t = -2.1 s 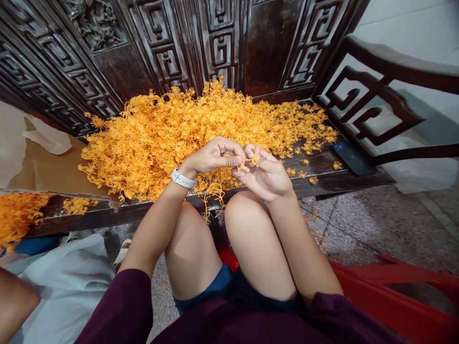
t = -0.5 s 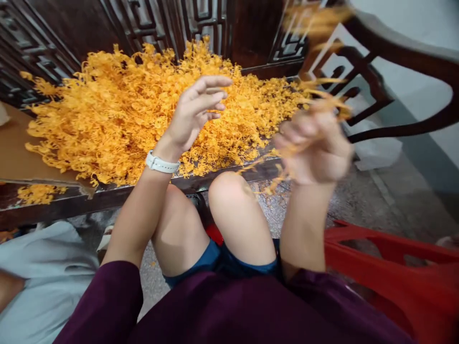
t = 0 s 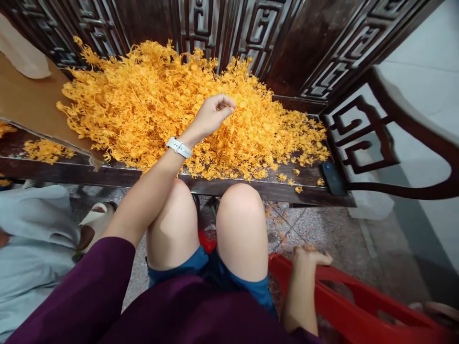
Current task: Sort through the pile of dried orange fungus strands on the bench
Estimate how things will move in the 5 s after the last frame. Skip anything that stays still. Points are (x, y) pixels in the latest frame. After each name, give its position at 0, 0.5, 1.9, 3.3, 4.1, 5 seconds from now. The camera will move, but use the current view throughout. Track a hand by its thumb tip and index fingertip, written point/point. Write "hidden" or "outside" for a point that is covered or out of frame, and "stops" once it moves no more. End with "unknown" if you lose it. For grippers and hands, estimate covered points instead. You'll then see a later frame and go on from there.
left hand: (232, 110)/(235, 109) (237, 127)/(233, 125) (258, 128)/(248, 102) (225, 122)/(232, 110) (241, 123)/(234, 113) (232, 95)/(216, 101)

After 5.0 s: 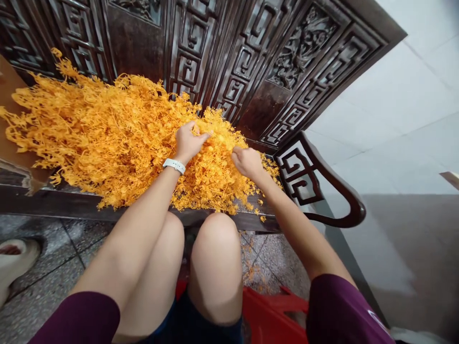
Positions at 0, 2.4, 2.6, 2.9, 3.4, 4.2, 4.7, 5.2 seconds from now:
orange branching sprig with tufts: hidden hidden hidden hidden hidden hidden (253, 155) (268, 147)
left hand: (210, 133)/(197, 135) (213, 161)/(204, 131) (212, 161)/(199, 133) (210, 161)/(204, 131) (227, 167)/(221, 167) (224, 179)/(223, 154) (225, 183)/(228, 149) (222, 173)/(218, 146)

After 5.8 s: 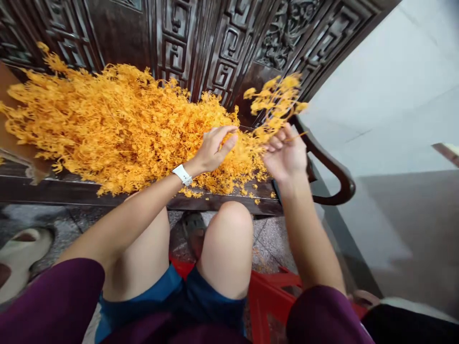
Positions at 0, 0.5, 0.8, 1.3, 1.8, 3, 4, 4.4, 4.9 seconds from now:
orange branching sprig with tufts: (276, 105) (232, 129) (218, 126) (212, 124) (210, 127) (206, 143) (208, 151) (207, 150) (216, 156)
left hand: (236, 140)/(237, 130) (221, 132)/(216, 132) (212, 120)/(206, 122) (207, 112)/(204, 115) (207, 111)/(200, 115) (201, 112)/(206, 115) (219, 129)/(214, 136) (223, 125)/(212, 131) (236, 150)/(218, 142)
right hand: (288, 115)/(285, 139) (252, 130)/(241, 139) (228, 143)/(233, 136) (212, 145)/(214, 146) (218, 141)/(224, 156) (217, 146)/(223, 136) (228, 137)/(230, 143) (230, 136)/(233, 142) (233, 138)/(233, 143)

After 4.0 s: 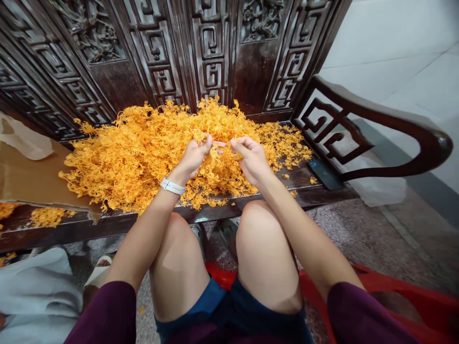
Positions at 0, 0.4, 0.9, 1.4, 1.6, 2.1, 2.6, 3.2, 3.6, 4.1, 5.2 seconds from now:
orange branching sprig with tufts: (214, 161) (212, 160) (222, 164) (214, 174) (213, 180) (206, 173) (207, 161) (218, 167) (212, 170) (203, 147) (215, 169)
left hand: (218, 135)/(216, 143) (218, 131)/(212, 140) (241, 151)/(221, 149) (236, 150)/(218, 150) (234, 153)/(216, 154) (217, 137)/(215, 143) (224, 134)/(214, 137) (234, 141)/(229, 142) (245, 165)/(233, 169) (229, 162)/(225, 165) (227, 162)/(220, 165)
right hand: (230, 140)/(234, 145) (231, 139)/(237, 143) (233, 141)/(237, 145) (236, 145)/(240, 151) (236, 145)/(237, 152) (256, 181)/(252, 177) (262, 145)/(251, 153) (243, 144)/(251, 144) (246, 145)/(255, 143) (242, 142)/(240, 142) (228, 152)/(235, 155)

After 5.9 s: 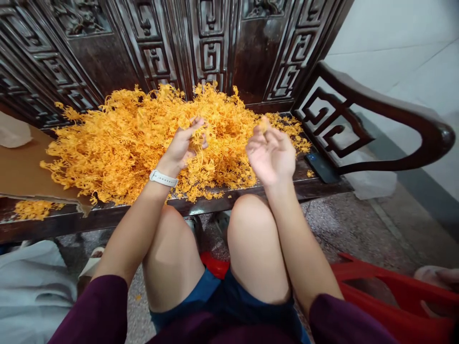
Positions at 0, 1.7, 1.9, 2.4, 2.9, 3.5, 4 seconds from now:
orange branching sprig with tufts: hidden (206, 150) (197, 139) (204, 157) (204, 148) (206, 149) (207, 151)
right hand: (262, 134)/(260, 135) (231, 144)/(242, 135) (233, 145)/(243, 136) (238, 148)/(246, 142) (301, 153)/(298, 148) (243, 140)/(246, 144) (242, 144)/(249, 142)

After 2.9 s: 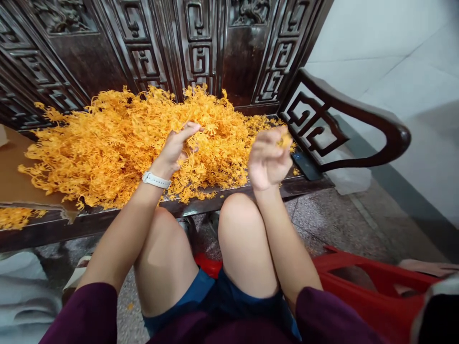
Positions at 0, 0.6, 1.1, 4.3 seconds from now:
orange branching sprig with tufts: (195, 148) (196, 150) (198, 152) (205, 148)
right hand: (283, 152)/(282, 148) (232, 140)/(235, 144) (231, 144)/(238, 142) (234, 145)/(237, 150)

